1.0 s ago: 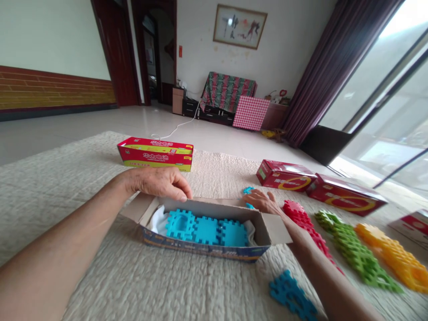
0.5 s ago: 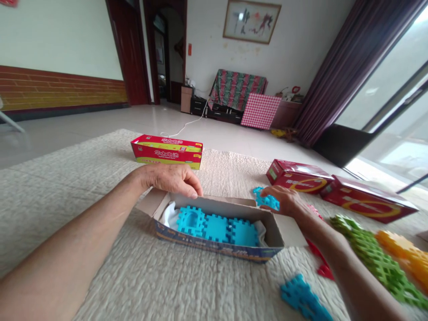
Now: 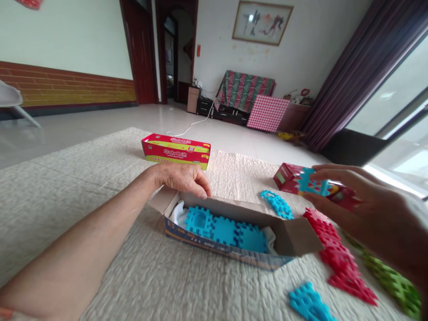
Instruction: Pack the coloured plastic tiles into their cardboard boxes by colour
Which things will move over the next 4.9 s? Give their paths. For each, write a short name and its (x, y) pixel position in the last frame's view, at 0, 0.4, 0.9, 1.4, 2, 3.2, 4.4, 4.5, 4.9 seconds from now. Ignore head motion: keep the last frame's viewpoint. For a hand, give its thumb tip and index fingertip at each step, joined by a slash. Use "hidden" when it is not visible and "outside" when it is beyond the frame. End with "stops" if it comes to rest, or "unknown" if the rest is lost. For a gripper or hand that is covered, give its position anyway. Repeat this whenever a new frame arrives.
blue cardboard box: (226, 237) (216, 236) (226, 237) (222, 235) (224, 236) (199, 235) (230, 247) stops
blue square window tile: (312, 183) (230, 225) (229, 236) stops
blue square cut-out tile: hidden hidden hidden (280, 201) (281, 187) (196, 220) (204, 233) stops
left hand: (203, 198)/(210, 201) (203, 199)/(210, 202) (203, 199)/(210, 202) (204, 199)/(209, 204) (202, 198)/(209, 203) (203, 199)/(210, 202) (211, 209)/(217, 215) stops
right hand: (301, 194)/(300, 179) (231, 235)/(225, 220) (287, 195)/(280, 188) (277, 198)/(274, 192) (277, 190)/(275, 183) (196, 212)/(209, 221) (323, 217)/(306, 210) (307, 209)/(292, 202) (296, 211)/(274, 195)

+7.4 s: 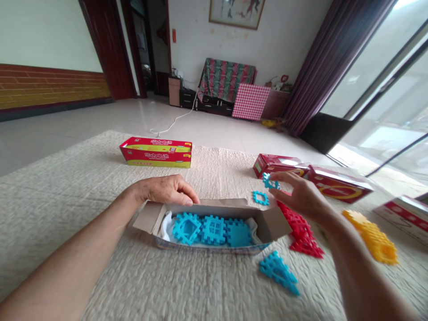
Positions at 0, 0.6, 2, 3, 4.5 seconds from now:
blue square window tile: (271, 182) (243, 224) (240, 229) stops
blue square frame tile: (260, 198) hidden (255, 190) (215, 230) (215, 230)
blue triangular tile: (276, 268) (276, 268) (276, 268) (276, 268) (189, 230)
right hand: (271, 191)/(268, 182) (257, 230)/(246, 214) (260, 204)/(253, 185) (303, 255)/(295, 250) (197, 234)/(181, 218)

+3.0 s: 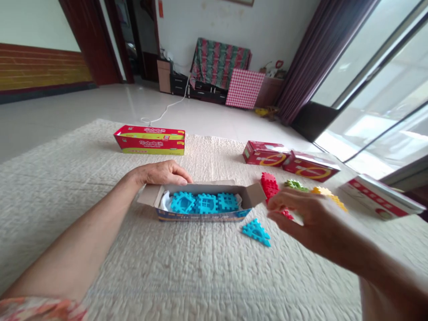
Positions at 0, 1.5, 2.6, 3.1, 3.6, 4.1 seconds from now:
blue triangular tile: (255, 231) (185, 204) stops
blue triangular tile: (260, 235) hidden (254, 235) (211, 204) stops
left hand: (186, 185)/(191, 186) (183, 184)/(190, 184) (183, 187)/(191, 187) (184, 187)/(191, 186) (151, 162)/(154, 155) (154, 180)/(157, 175)
right hand: (270, 213)/(266, 211) (191, 205)/(178, 194) (258, 241)/(246, 229) (218, 203)/(207, 193) (284, 195)/(281, 183) (248, 208)/(252, 189)

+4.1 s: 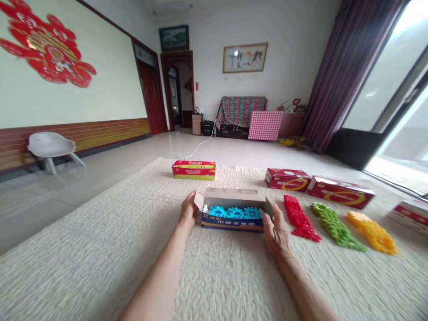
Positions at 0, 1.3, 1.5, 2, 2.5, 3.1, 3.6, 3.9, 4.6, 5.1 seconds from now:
left hand: (199, 192)/(199, 191) (211, 198)/(210, 195) (211, 198)/(211, 195) (207, 197)/(212, 191) (207, 197)/(211, 192) (207, 196)/(211, 192) (210, 200)/(213, 193) (209, 200)/(211, 192) (204, 200)/(207, 190) (204, 201)/(207, 190)
right hand: (266, 215)/(269, 202) (273, 205)/(272, 196) (273, 205)/(269, 204) (271, 208)/(268, 204) stops

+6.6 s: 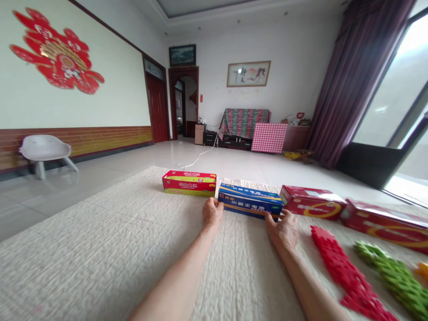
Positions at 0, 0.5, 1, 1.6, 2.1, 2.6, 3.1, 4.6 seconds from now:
blue cardboard box: (249, 200) (248, 196) (241, 191) stops
red box with gold ring: (313, 202) (313, 202) (313, 202) (313, 202) (313, 203) (313, 203) (286, 244) (265, 261)
left hand: (221, 202)/(219, 202) (224, 206)/(227, 199) (224, 208)/(228, 197) (226, 211)/(232, 207) (292, 206)/(291, 193) (290, 208)/(287, 191) (253, 229)/(249, 217) (233, 259)/(226, 216)
right hand: (268, 212)/(280, 209) (266, 209)/(274, 205) (263, 211)/(269, 201) (270, 218)/(265, 212) (332, 213)/(329, 194) (338, 208)/(335, 195) (327, 246)/(315, 239) (312, 286)/(302, 234)

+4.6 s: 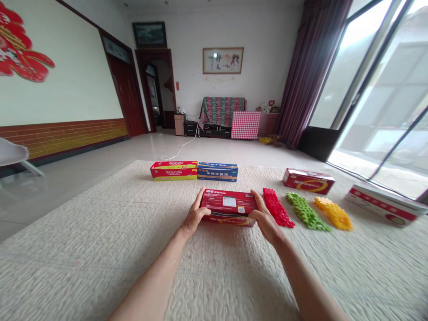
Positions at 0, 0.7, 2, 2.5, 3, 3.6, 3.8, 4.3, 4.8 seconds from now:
red box with gold ring: (228, 208) (231, 212) (235, 227) (236, 224) (239, 222) (248, 223) stops
left hand: (209, 209)/(204, 187) (211, 208)/(206, 190) (223, 210)/(229, 198) (219, 206)/(225, 197) (223, 205)/(228, 197) (230, 207)/(235, 198) (230, 203)/(234, 194) (212, 202)/(220, 197) (225, 203)/(228, 202)
right hand: (251, 213)/(251, 190) (253, 209)/(251, 193) (258, 199)/(256, 199) (249, 201)/(249, 197) (257, 199)/(254, 190) (269, 214)/(266, 202) (276, 210)/(270, 202) (285, 209)/(280, 208) (278, 215)/(275, 209)

